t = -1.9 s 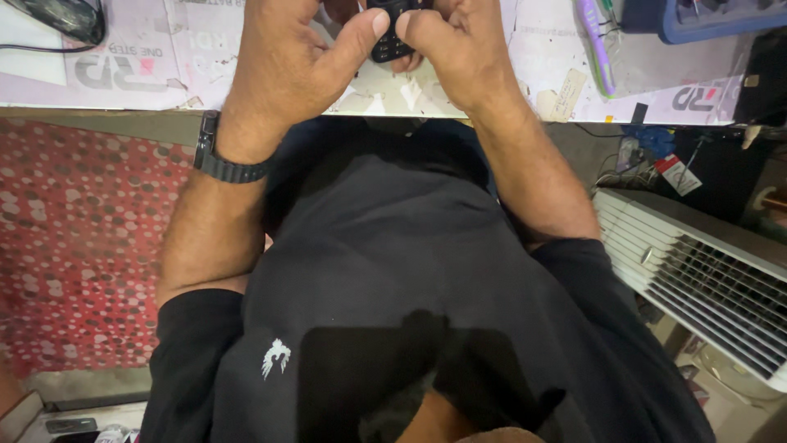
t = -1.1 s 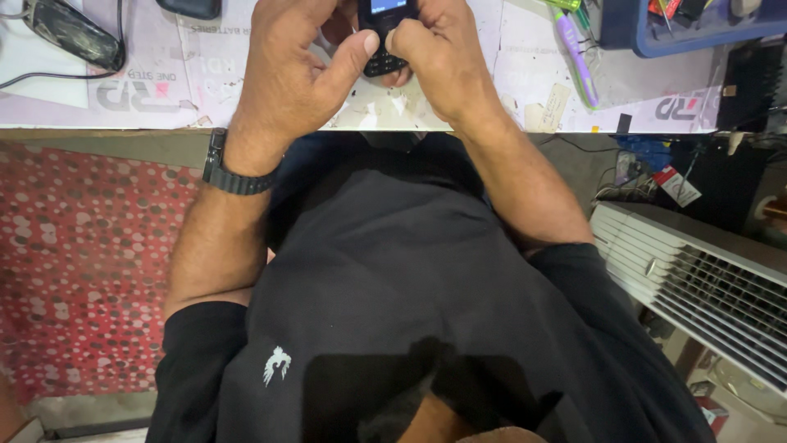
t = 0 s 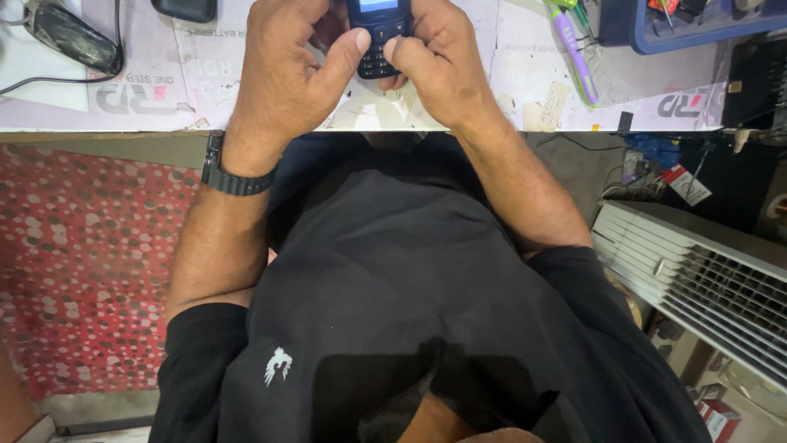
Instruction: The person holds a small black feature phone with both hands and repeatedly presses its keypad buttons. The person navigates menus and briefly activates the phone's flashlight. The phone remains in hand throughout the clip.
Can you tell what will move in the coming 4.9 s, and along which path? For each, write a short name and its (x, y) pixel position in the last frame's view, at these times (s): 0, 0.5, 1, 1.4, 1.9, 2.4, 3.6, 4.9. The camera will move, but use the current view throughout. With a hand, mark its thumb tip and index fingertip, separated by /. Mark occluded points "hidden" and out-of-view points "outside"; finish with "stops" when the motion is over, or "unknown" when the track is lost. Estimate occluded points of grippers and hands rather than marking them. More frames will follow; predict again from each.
small black feature phone: (379, 23) (379, 23) (377, 24) (379, 24) (378, 25) (382, 31) (378, 25) (393, 55)
right hand: (395, 45)/(372, 27) (395, 46)/(373, 28) (394, 45)/(372, 27) (394, 46)/(374, 30) (397, 48)/(374, 26) (406, 36)/(381, 39) (401, 32)/(378, 37) (401, 41)/(395, 54)

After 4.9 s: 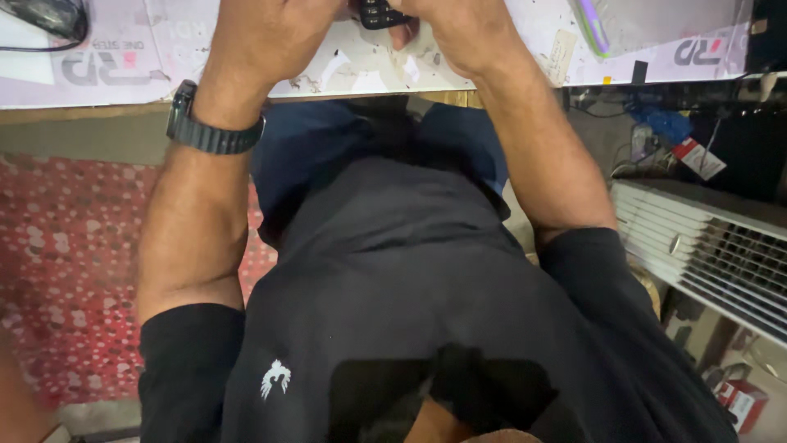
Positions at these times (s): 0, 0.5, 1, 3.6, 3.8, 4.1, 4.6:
small black feature phone: (381, 10) (382, 14) outside hidden outside outside outside

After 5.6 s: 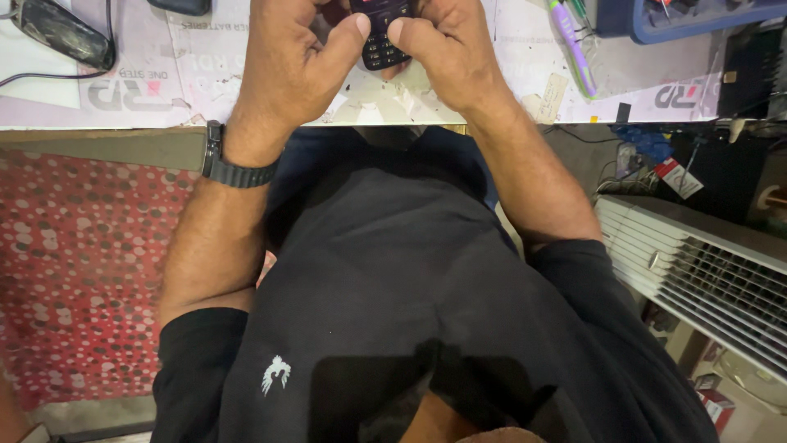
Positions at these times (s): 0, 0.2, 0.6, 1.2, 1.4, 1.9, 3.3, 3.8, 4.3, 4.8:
small black feature phone: (382, 21) (385, 22) (384, 27) (387, 19) (388, 19) (386, 19) (384, 23) (383, 17) (367, 18) outside
left hand: (357, 24)/(357, 19) (357, 25)/(357, 19) (358, 24)/(359, 13) (365, 32)/(361, 21) (363, 32)/(359, 20) (365, 30)/(360, 19) (358, 14)/(356, 17) (359, 14)/(353, 7) (361, 35)/outside (371, 18)/outside
right hand: (398, 27)/(378, 27) (399, 27)/(378, 23) (394, 33)/(378, 20) (398, 32)/(390, 35) (396, 32)/(388, 35) (397, 36)/(391, 36) (405, 27)/(380, 32) (405, 27)/(375, 20) (393, 48)/(368, 28) (404, 29)/(374, 4)

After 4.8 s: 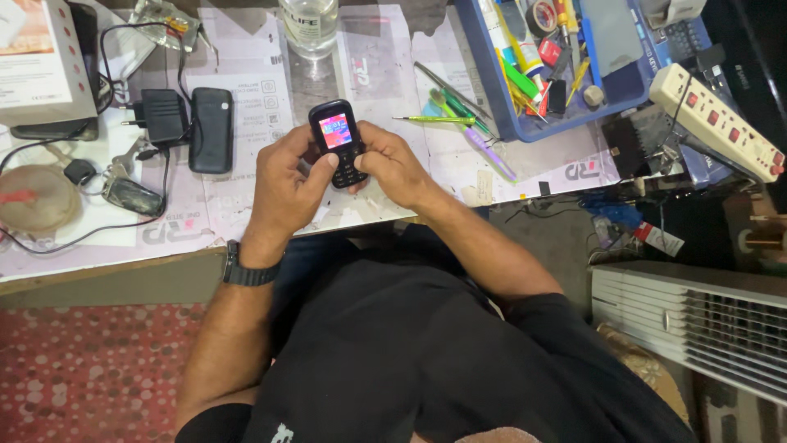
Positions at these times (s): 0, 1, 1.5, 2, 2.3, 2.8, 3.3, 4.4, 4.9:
small black feature phone: (339, 143) (333, 133) (302, 162) (319, 160) (328, 160) (331, 161) (327, 159) (339, 160) (346, 161)
left hand: (333, 156)/(329, 129) (335, 149)/(319, 116) (276, 143)/(321, 151) (309, 142)/(307, 164) (319, 146)/(314, 163) (323, 147)/(317, 162) (319, 143)/(313, 157) (320, 146)/(318, 154) (322, 146)/(324, 158)
right hand: (358, 159)/(336, 147) (344, 156)/(336, 125) (321, 162)/(336, 150) (326, 165)/(334, 154) (339, 149)/(348, 150) (343, 149)/(349, 149) (341, 153)/(347, 151) (352, 156)/(345, 165) (353, 153)/(350, 163)

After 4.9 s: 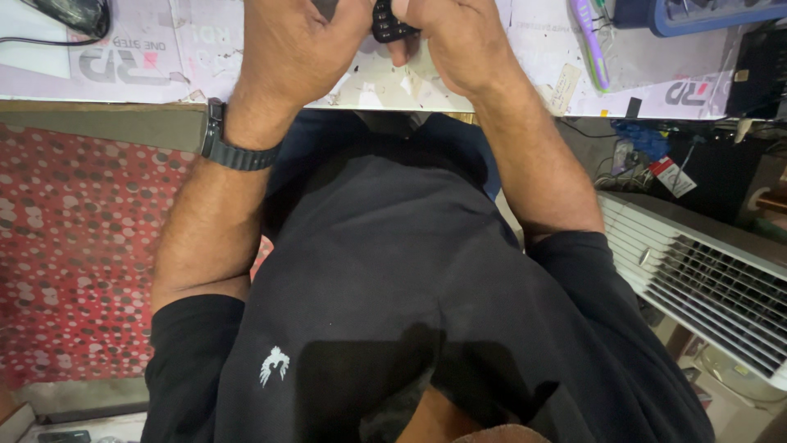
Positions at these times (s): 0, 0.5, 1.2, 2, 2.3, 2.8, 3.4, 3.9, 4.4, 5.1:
small black feature phone: (390, 17) (387, 9) outside outside outside (389, 10) outside outside outside (388, 6)
right hand: (402, 6)/(395, 21) (396, 1)/(377, 16) (402, 1)/(378, 11) outside/(382, 9) outside/(382, 12) (415, 2)/(384, 11) outside outside outside/(379, 13) outside/(384, 8)

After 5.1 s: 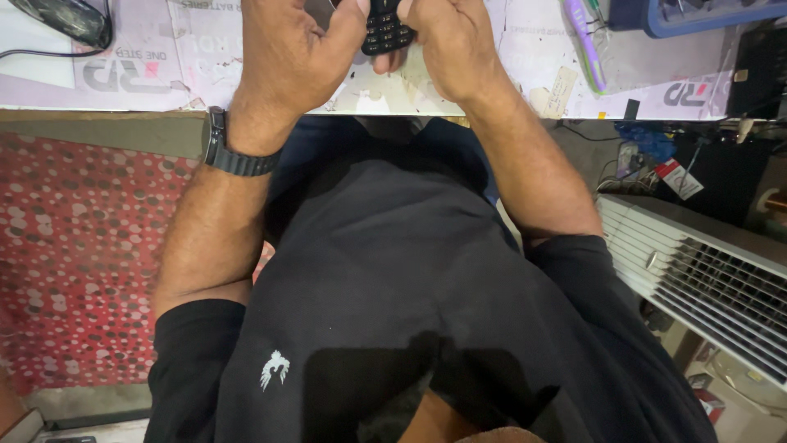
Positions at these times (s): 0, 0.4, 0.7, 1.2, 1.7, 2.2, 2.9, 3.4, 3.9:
left hand: outside/(351, 6) (356, 3)/(355, 6) (357, 7)/(350, 3) (359, 7)/(349, 1) (363, 6)/(351, 1) (357, 11)/(351, 6) stops
right hand: (412, 6)/(382, 20) (398, 14)/(375, 29) (399, 11)/(375, 24) (399, 13)/(377, 28) (395, 15)/(375, 29) (394, 16)/(375, 30) (393, 19)/(374, 35) (392, 16)/(376, 33) (394, 17)/(374, 28)

